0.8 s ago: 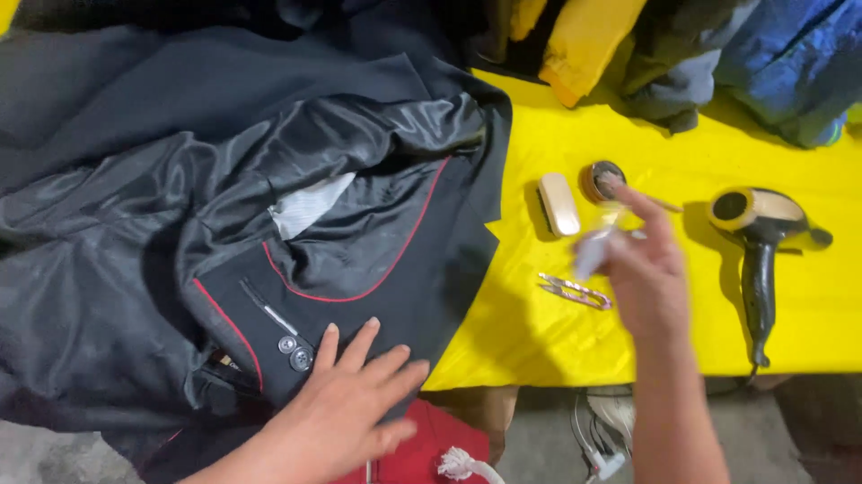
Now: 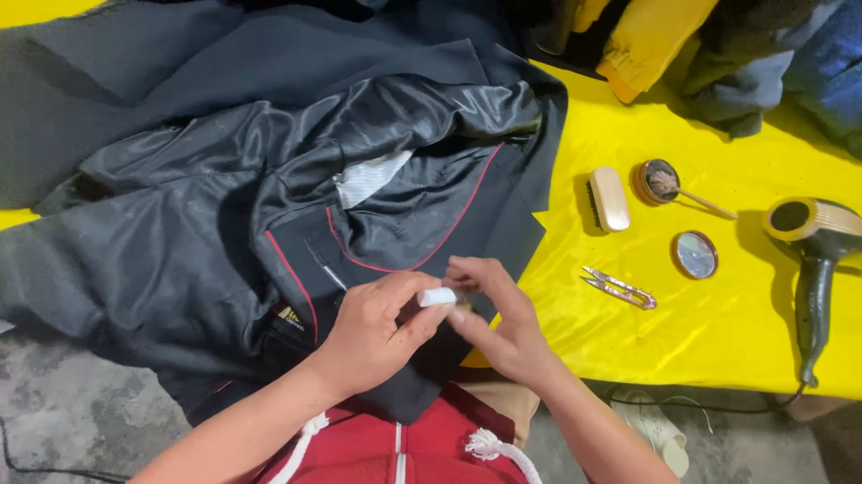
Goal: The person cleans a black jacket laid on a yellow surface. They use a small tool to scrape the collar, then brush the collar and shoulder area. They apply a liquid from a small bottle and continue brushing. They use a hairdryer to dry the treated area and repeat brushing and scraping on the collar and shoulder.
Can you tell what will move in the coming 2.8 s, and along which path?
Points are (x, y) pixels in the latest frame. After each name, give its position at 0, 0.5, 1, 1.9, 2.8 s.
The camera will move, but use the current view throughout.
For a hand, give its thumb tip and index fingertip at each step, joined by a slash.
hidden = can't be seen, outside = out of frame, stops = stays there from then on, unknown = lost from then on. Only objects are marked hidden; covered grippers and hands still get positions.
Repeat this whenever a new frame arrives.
small spray bottle with white top: (444, 297) (557, 215) (630, 150) (544, 138) (558, 145)
black jacket with satin lining: (310, 202) (310, 202) (310, 202) (326, 190) (323, 184)
left hand: (443, 308)/(437, 293) (412, 301)/(410, 245) (417, 302)/(437, 225) (412, 164)/(404, 155) (444, 153)/(445, 127)
right hand: (454, 308)/(451, 277) (541, 245)/(555, 179) (571, 181)/(603, 140) (511, 156)/(518, 120) (534, 161)/(539, 135)

